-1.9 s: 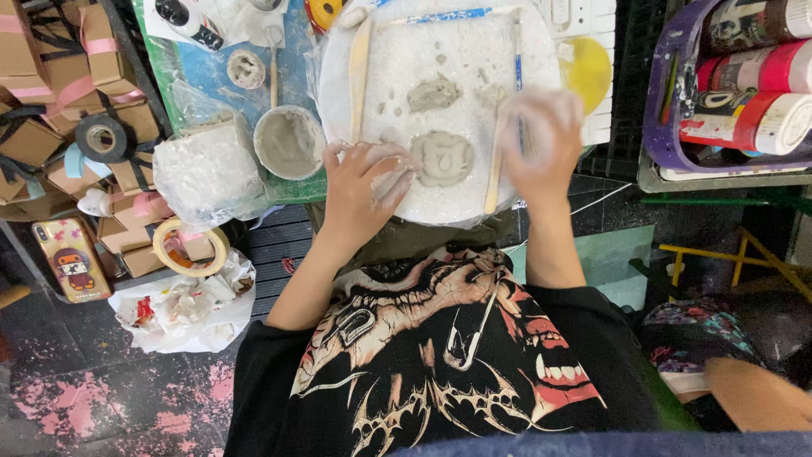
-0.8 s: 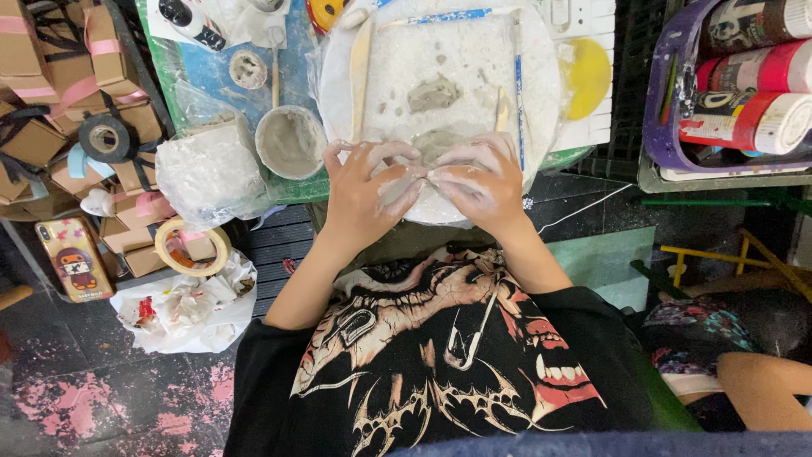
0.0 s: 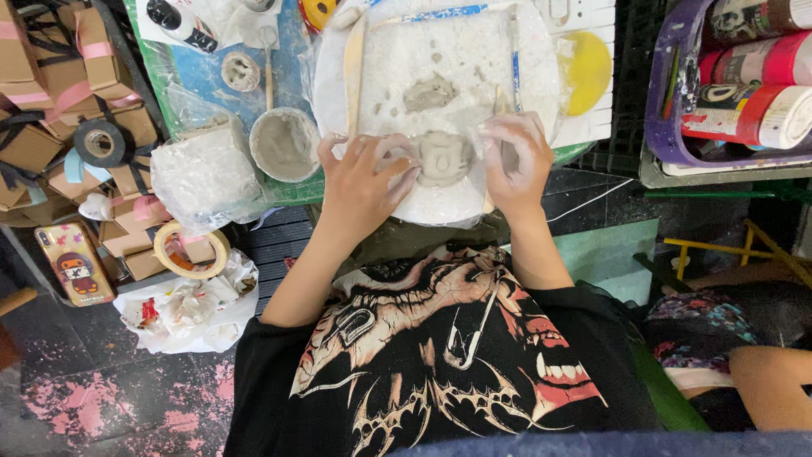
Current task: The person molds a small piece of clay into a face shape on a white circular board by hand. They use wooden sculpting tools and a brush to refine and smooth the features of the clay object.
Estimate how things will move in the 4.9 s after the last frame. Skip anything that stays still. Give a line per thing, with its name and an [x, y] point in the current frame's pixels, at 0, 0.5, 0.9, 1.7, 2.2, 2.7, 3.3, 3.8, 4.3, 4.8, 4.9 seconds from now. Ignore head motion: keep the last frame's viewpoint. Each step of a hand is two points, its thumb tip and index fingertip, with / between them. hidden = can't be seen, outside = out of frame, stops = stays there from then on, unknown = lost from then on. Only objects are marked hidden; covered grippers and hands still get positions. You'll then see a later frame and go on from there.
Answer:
left hand: [411, 171]/[406, 167] [408, 173]/[409, 166] [406, 171]/[408, 162] [409, 167]/[404, 161] [409, 170]/[407, 162] [409, 170]/[405, 162] [395, 165]/[392, 158] [394, 172]/[394, 161] [389, 150]/[389, 143] [407, 170]/[408, 158] [413, 173]/[411, 163]
right hand: [487, 137]/[487, 131] [479, 137]/[482, 130] [446, 183]/[434, 173] [440, 182]/[434, 169] [443, 184]/[430, 171] [453, 177]/[439, 165] [461, 173]/[444, 161] [520, 128]/[514, 118] [517, 106]/[520, 94] [484, 133]/[489, 123] [461, 162]/[461, 152]

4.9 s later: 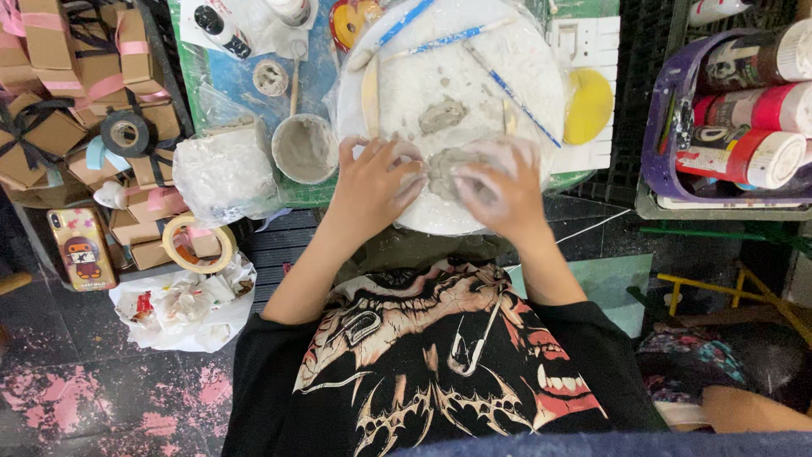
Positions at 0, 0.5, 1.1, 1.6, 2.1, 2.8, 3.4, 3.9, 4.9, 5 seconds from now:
left hand: [420, 183]/[419, 173] [430, 188]/[426, 177] [435, 190]/[431, 180] [425, 194]/[422, 176] [429, 193]/[423, 179] [426, 197]/[430, 182] [432, 207]/[432, 190] [411, 180]/[411, 153] [437, 118]/[434, 110] [434, 122]/[431, 107]
right hand: [464, 177]/[466, 168] [455, 187]/[453, 179] [466, 176]/[465, 168] [461, 191]/[456, 183] [470, 185]/[463, 175] [474, 182]/[468, 171] [479, 176]/[474, 167] [488, 164]/[490, 154] [479, 115]/[483, 103] [489, 119]/[495, 108]

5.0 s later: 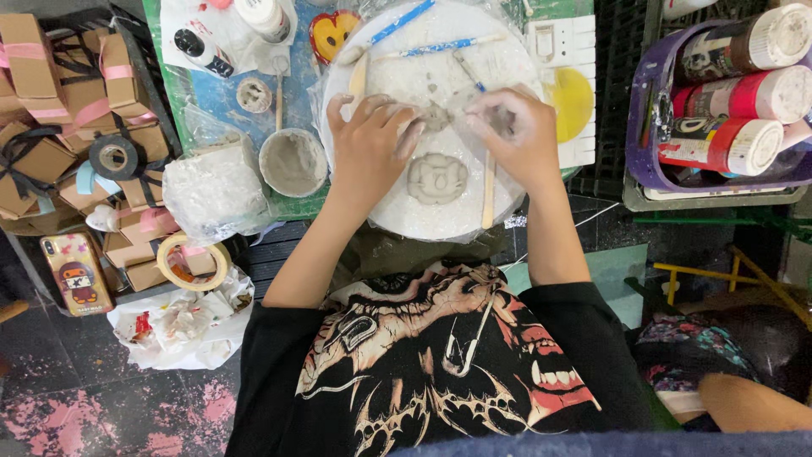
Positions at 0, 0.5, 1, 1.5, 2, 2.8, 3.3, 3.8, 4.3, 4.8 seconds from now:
small bit of gray clay: hidden hidden hidden hidden hidden hidden [450, 100] [439, 116] [434, 113] [432, 117]
left hand: [416, 128]/[412, 114] [375, 171]/[372, 144] [375, 178]/[375, 152] [407, 137]/[402, 123] [415, 130]/[408, 121] [415, 127]/[411, 116] [416, 127]/[408, 110] [420, 136]/[414, 117] [422, 133]/[418, 117] [426, 130]/[427, 113]
right hand: [470, 122]/[475, 111] [487, 146]/[479, 133] [477, 148]/[474, 133] [437, 134]/[427, 110] [424, 133]/[425, 117] [427, 126]/[426, 108] [455, 107]/[464, 99] [453, 120]/[451, 107] [455, 115]/[446, 104] [443, 120]/[445, 109]

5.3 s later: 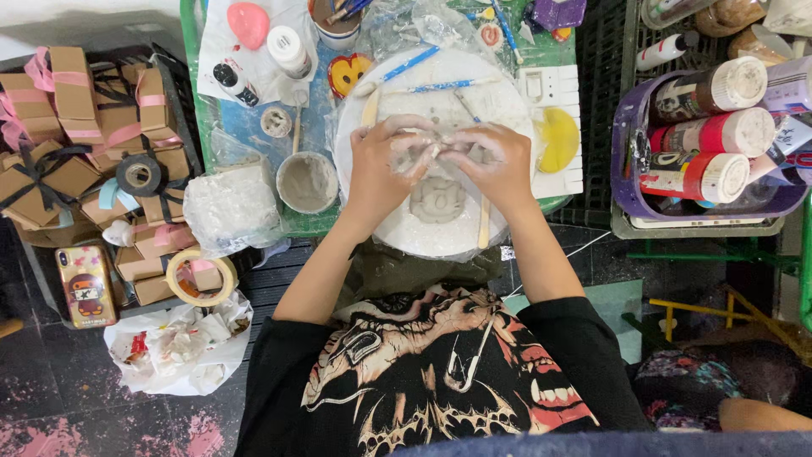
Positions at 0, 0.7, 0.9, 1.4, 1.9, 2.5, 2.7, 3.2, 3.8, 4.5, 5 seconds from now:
small bit of gray clay: [435, 149] [440, 147] [438, 147] [438, 150] [438, 161] [393, 165] [396, 169] [422, 175] [446, 156] [447, 160] [432, 165]
left hand: [436, 153]/[435, 145] [437, 152]/[435, 142] [437, 150]/[436, 142] [438, 156]/[436, 146] [443, 161]/[439, 146] [391, 169]/[394, 151] [393, 174]/[396, 157] [423, 180]/[422, 146] [438, 165]/[436, 143] [440, 169]/[432, 139] [437, 163]/[428, 140]
right hand: [447, 153]/[453, 138] [448, 149]/[451, 137] [445, 149]/[450, 139] [448, 153]/[447, 141] [451, 162]/[451, 148] [475, 151]/[473, 146] [475, 150]/[476, 146] [478, 144]/[474, 130] [460, 161]/[460, 149] [455, 169]/[458, 156] [467, 161]/[469, 155]

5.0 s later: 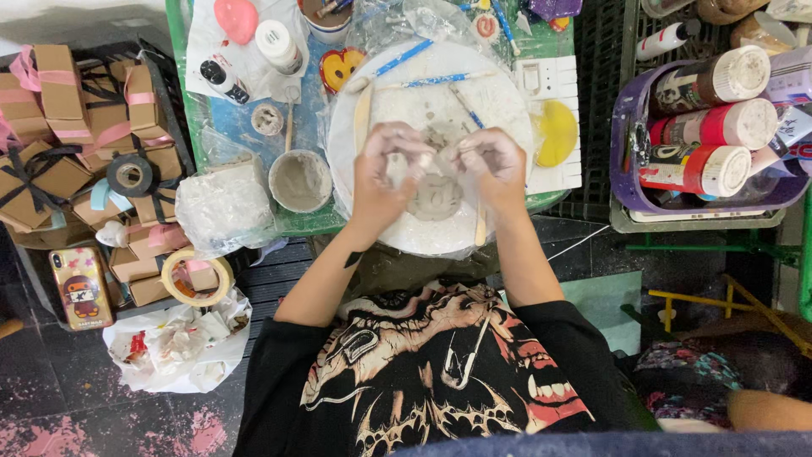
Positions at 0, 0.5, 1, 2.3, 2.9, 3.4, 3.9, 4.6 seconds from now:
small bit of gray clay: [425, 160] hidden hidden [431, 165] [430, 168] [431, 167] [401, 170] [394, 214]
left hand: [431, 159]/[420, 135] [411, 152]/[410, 131] [416, 176]/[425, 154] [420, 173]/[412, 142] [423, 177]/[412, 149] [423, 177]/[415, 156] [403, 183]/[398, 160] [390, 221]/[390, 206]
right hand: [461, 155]/[463, 149] [477, 147]/[478, 143] [477, 149]/[474, 145] [437, 177]/[442, 160] [438, 173]/[441, 164] [439, 174]/[442, 164] [450, 154]/[462, 155] [437, 146]/[427, 124]

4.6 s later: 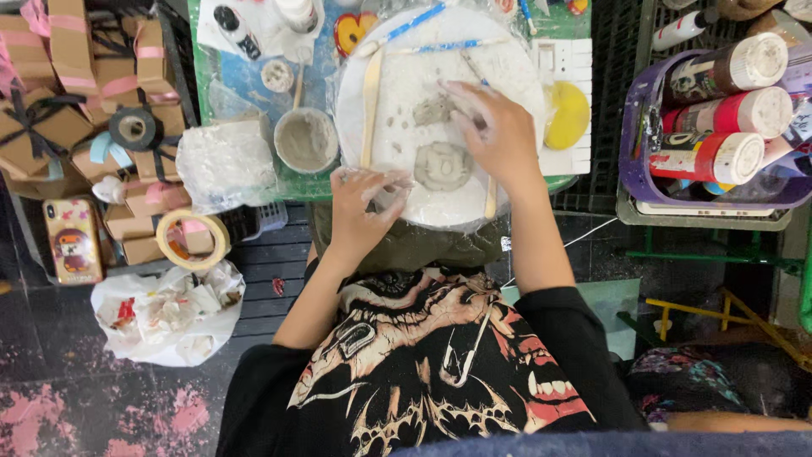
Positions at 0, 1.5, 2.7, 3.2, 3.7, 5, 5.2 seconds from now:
small bit of gray clay: [409, 185] [421, 203] stops
left hand: [403, 193]/[405, 176] [411, 216]/[413, 204] [411, 214]/[413, 201] [409, 214]/[409, 206] [410, 214]/[404, 209] [403, 209]/[405, 194] [408, 213]/[400, 210]
right hand: [459, 116]/[451, 91] [434, 208]/[437, 200] stops

